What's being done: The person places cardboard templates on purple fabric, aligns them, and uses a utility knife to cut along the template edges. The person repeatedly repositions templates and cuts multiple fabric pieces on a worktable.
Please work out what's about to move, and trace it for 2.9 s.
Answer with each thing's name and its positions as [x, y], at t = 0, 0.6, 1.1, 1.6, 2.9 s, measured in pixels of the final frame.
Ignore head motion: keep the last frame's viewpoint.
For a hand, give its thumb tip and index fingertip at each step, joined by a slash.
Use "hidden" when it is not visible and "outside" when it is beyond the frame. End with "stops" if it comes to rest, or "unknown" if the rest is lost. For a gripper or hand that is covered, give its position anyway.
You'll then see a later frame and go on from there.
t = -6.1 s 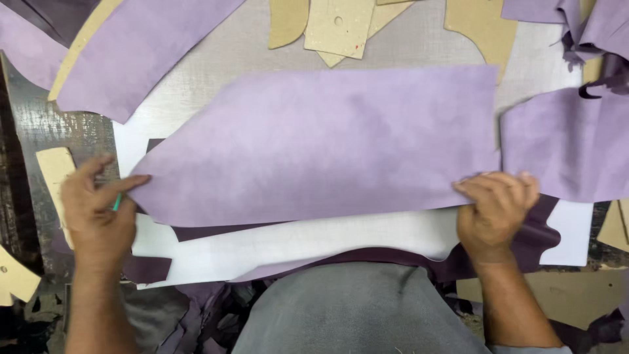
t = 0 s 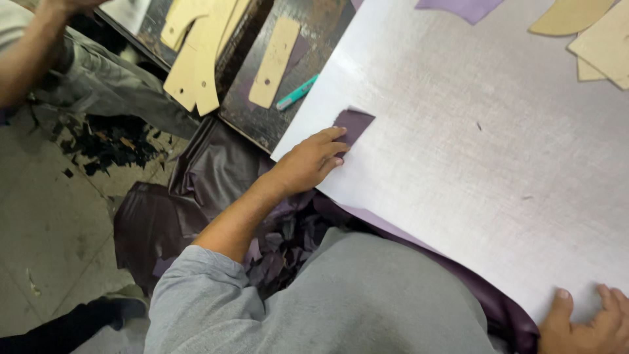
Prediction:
small dark purple leather scrap: [353, 126] [329, 162] hidden hidden hidden
large dark purple leather sheet: [482, 293] [530, 348] outside outside outside
left hand: [338, 158]/[345, 144] [315, 180]/[309, 178] [330, 220]/[311, 196] [344, 229]/[340, 221] [349, 209]/[345, 213]
right hand: [561, 291]/[600, 292] [618, 319]/outside unknown

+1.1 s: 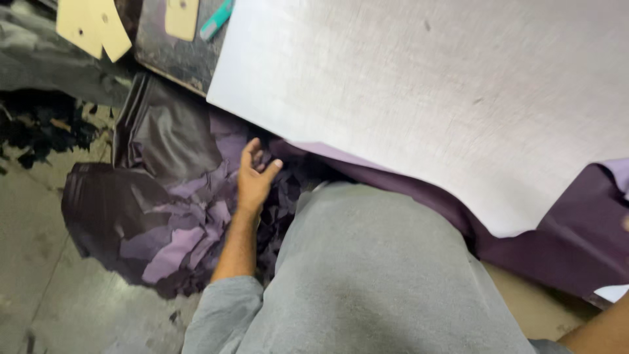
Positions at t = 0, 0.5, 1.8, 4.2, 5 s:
large dark purple leather sheet: [493, 242] [505, 248] [526, 254] [512, 125] [490, 152]
left hand: [282, 153]/[259, 131] [296, 158]/[291, 150] [295, 131]/[290, 135] [296, 58]/[283, 52] [369, 132]/[375, 95]

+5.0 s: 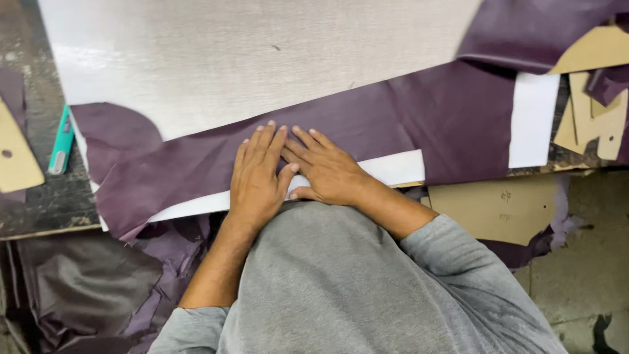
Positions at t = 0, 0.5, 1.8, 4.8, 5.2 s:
large dark purple leather sheet: [393, 116] [397, 113] [389, 112] [387, 100] [387, 100]
curved cardboard template with hole: hidden hidden hidden [78, 148] [320, 187]
left hand: [290, 161]/[273, 126] [228, 161]/[177, 136] [233, 141]/[185, 122] outside [246, 217]/[250, 215]
right hand: [292, 200]/[286, 145] [436, 114]/[467, 80] [446, 108]/[474, 75] [447, 109]/[468, 79] [448, 116]/[469, 84]

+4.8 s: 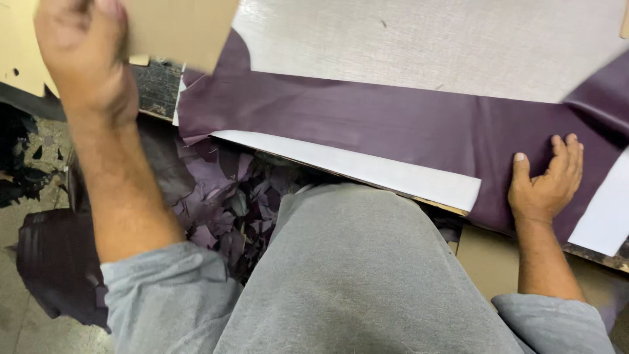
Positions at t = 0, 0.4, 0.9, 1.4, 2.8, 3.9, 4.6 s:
large dark purple leather sheet: [442, 133] [442, 133] [442, 133] [442, 133] [442, 133] [442, 133] [478, 166]
curved cardboard template with hole: [182, 29] [357, 171] [394, 139] [402, 145] [416, 124] [394, 128] [387, 129]
left hand: outside [280, 166]/[284, 166] [314, 122]/[310, 119] [347, 110]/[349, 110] [304, 139]/[309, 133] [293, 143]/[294, 146] [297, 148]/[301, 141]
right hand: [518, 153]/[557, 130] [516, 160]/[556, 136] [457, 174]/[472, 153] [447, 165]/[469, 130] [472, 157]/[500, 144] [453, 161]/[481, 140] [542, 253]/[570, 261]

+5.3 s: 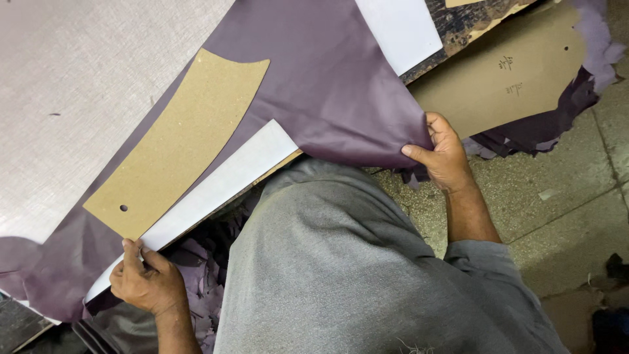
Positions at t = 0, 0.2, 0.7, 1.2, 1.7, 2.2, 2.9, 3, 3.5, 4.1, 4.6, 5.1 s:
large dark purple leather sheet: [285, 93] [284, 94] [278, 96] [299, 59] stops
curved cardboard template with hole: [177, 148] [177, 148] [178, 147] [186, 139] [171, 130] [165, 113] [162, 137] [163, 137] [171, 136] [173, 129] stops
left hand: [142, 251]/[136, 244] [142, 250]/[138, 244] [146, 248]/[140, 243] [143, 244]/[132, 235] [135, 238]/[119, 232] [156, 251]/[140, 248] [109, 246]/[94, 244] [108, 245]/[98, 241] [115, 241]/[93, 238] outside outside outside
right hand: [403, 147]/[412, 118] [401, 154]/[417, 106] [401, 163]/[405, 129] [388, 134]/[399, 94] [238, 115]/[216, 87] [229, 112]/[209, 83] [229, 124]/[214, 82] [227, 127]/[213, 83] [233, 131]/[223, 82] [219, 126]/[217, 80] [233, 140]/[223, 93] [232, 134]/[219, 106]

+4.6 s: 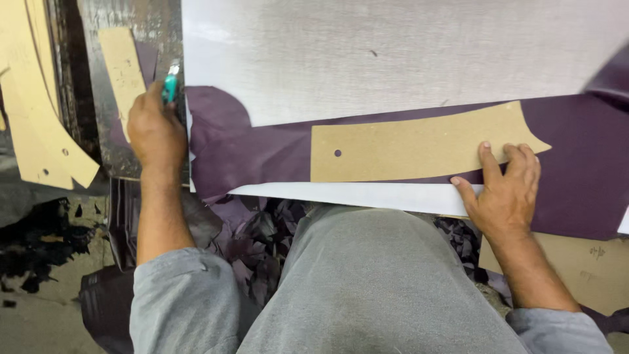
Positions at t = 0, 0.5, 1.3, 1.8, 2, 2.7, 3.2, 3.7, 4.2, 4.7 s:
teal utility knife: [171, 85] [285, 70] [461, 114] [457, 114] [454, 118] [466, 44] [379, 86] [297, 125] [292, 132] [317, 124]
left hand: [169, 102]/[162, 76] [307, 71]/[309, 64] [550, 146]/[553, 136] [549, 145]/[542, 136] [541, 145]/[539, 141] [511, 98]/[510, 98] [517, 105]/[518, 96] [363, 120]/[368, 114] [290, 143]/[292, 126] [317, 142]/[311, 123]
right hand: [453, 181]/[484, 146] [463, 178]/[477, 154] [481, 178]/[474, 169] [475, 179]/[470, 174] [474, 181]/[470, 175] [492, 167]/[489, 148] [475, 173]/[483, 150] [467, 173]/[479, 158] [415, 178]/[421, 153] [343, 176]/[324, 139]

